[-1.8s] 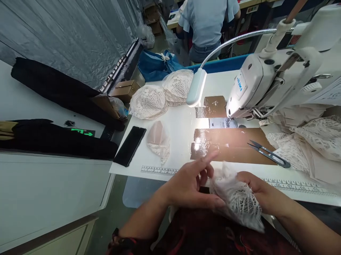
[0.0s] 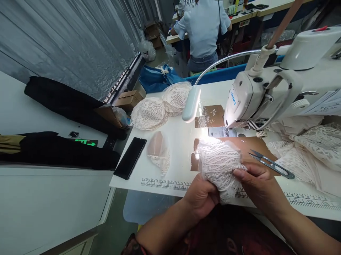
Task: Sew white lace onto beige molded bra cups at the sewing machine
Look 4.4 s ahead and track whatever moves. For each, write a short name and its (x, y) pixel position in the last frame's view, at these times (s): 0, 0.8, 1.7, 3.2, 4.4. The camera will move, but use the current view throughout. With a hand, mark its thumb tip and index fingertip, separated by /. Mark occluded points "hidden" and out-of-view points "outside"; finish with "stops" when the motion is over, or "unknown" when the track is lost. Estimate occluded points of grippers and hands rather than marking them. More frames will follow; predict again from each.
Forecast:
beige bra cup with white lace: (220, 166) (212, 183) (215, 180) (210, 129) (226, 126)
left hand: (231, 188)/(229, 166) (210, 194)/(214, 188) (219, 187)/(220, 180) (215, 138)/(214, 144) (226, 137)/(230, 137)
right hand: (233, 170)/(232, 177) (223, 178)/(225, 186) (222, 176)/(224, 184) (248, 148)/(242, 150) (243, 144)/(229, 140)

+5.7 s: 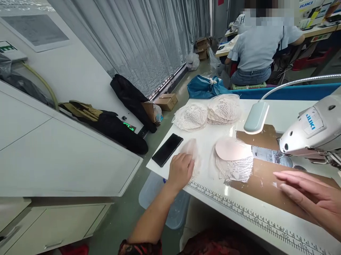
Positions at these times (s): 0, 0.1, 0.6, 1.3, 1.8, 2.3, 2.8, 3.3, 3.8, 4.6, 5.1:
beige bra cup with white lace: (190, 156) (195, 162) (281, 220) (267, 220) (297, 224) (277, 218) (270, 208) (273, 213) (284, 218) (280, 214) (280, 214)
left hand: (192, 160)/(193, 164) (203, 174)/(206, 175) (273, 215)/(264, 198) (271, 222)/(275, 216) (274, 215)/(294, 195) (253, 207)/(257, 207) (257, 180)/(261, 178) (281, 222)/(280, 202) (274, 227)/(267, 176) (288, 202)/(274, 207) (298, 207)/(283, 207)
right hand: (279, 187)/(269, 177) (263, 192)/(246, 175) (305, 223)/(282, 201) (279, 221)/(266, 203) (286, 210)/(281, 214) (302, 213)/(310, 220) (304, 204)/(279, 199) (286, 200)/(288, 214) (283, 210)/(289, 218) (292, 196)/(295, 208) (299, 201)/(301, 214)

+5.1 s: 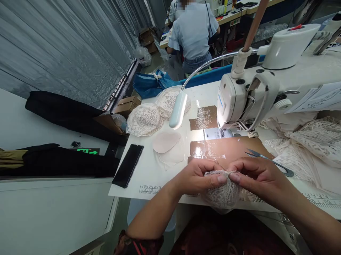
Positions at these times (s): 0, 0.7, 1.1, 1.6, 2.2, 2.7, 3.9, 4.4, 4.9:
beige bra cup with white lace: (222, 190) (201, 139) (206, 145) (210, 148) (207, 140) (206, 143) (215, 164) (222, 169) (211, 155)
left hand: (226, 182)/(221, 185) (208, 139)/(206, 146) (232, 158)/(226, 159) (222, 146)/(225, 146) (218, 140)/(222, 135) (213, 147)/(219, 140) (206, 142)/(208, 138) (223, 153)/(223, 142) (213, 144)/(221, 137)
right hand: (229, 175)/(234, 183) (243, 150)/(236, 150) (238, 153)/(228, 154) (237, 147)/(224, 142) (240, 148)/(222, 140) (239, 148)/(223, 143) (234, 158)/(227, 160) (238, 147)/(226, 143) (232, 143)/(224, 140)

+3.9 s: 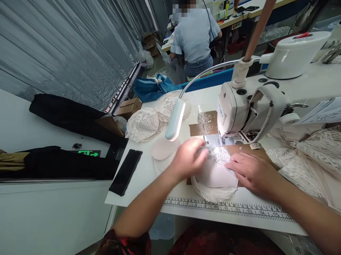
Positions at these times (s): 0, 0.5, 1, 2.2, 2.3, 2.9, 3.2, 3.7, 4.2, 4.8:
beige bra cup with white lace: (215, 174) (223, 179) (212, 163) (210, 159) (211, 159) (210, 157) (210, 156) (210, 156) (208, 151) (205, 143)
left hand: (206, 151)/(208, 147) (224, 163)/(224, 150) (213, 152)/(222, 144) (221, 163)/(222, 163) (222, 166)/(224, 164) (225, 169)/(227, 163) (224, 168)/(227, 163) (222, 167)/(226, 156) (215, 158)/(223, 149) (216, 152)/(223, 147)
right hand: (236, 168)/(229, 170) (240, 156)/(228, 151) (233, 152)/(226, 148) (249, 175)/(230, 170) (254, 179)/(232, 172) (253, 179)/(230, 169) (251, 172)/(230, 164) (255, 176)/(231, 165) (242, 164)/(229, 162) (240, 157)/(224, 149)

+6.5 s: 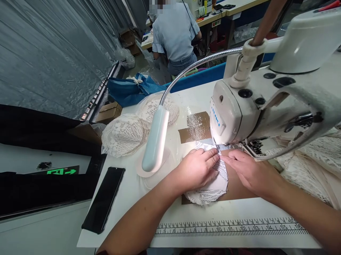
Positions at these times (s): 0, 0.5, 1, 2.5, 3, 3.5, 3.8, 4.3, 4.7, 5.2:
beige bra cup with white lace: (206, 174) (204, 166) (203, 158) (199, 153) stops
left hand: (218, 171)/(219, 156) (213, 167)/(219, 155) (216, 163)/(220, 155) (217, 169)/(219, 157) (217, 172)/(212, 168) (218, 171)/(211, 168) (214, 164)/(208, 166) (216, 166)/(213, 166) (218, 166)/(219, 157) (219, 162)/(217, 151)
right hand: (239, 165)/(219, 155) (237, 163)/(218, 153) (237, 165)/(219, 156) (236, 161)/(220, 154) (237, 167)/(221, 161) (236, 171)/(222, 167) (236, 172)/(222, 171) (232, 169)/(220, 167) (235, 169)/(222, 169) (238, 164)/(220, 157)

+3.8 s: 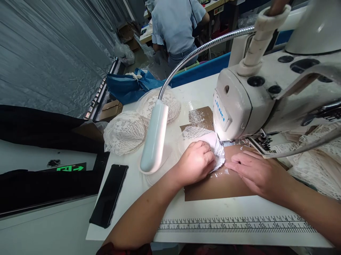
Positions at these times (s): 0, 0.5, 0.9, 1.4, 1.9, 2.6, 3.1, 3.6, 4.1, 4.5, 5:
beige bra cup with white lace: (156, 169) (156, 169) (156, 169) (156, 169) (156, 169) (156, 169) (156, 169) (156, 169) (186, 195) (232, 194) (225, 189)
beige bra cup with white lace: (203, 149) (203, 148) (202, 148) (202, 148) (202, 146) (201, 143) (199, 138) (193, 139) (190, 137) stops
left hand: (218, 161)/(211, 163) (220, 163)/(216, 163) (222, 163)/(223, 153) (222, 159)/(221, 147) (223, 163)/(222, 156) (221, 159)/(222, 150) (214, 151)/(213, 142) (190, 153)/(182, 139) (185, 218)/(191, 197) (254, 224)/(241, 187) (232, 184)/(225, 156)
right hand: (241, 169)/(226, 167) (237, 165)/(224, 164) (239, 165)/(226, 166) (242, 161)/(223, 153) unknown

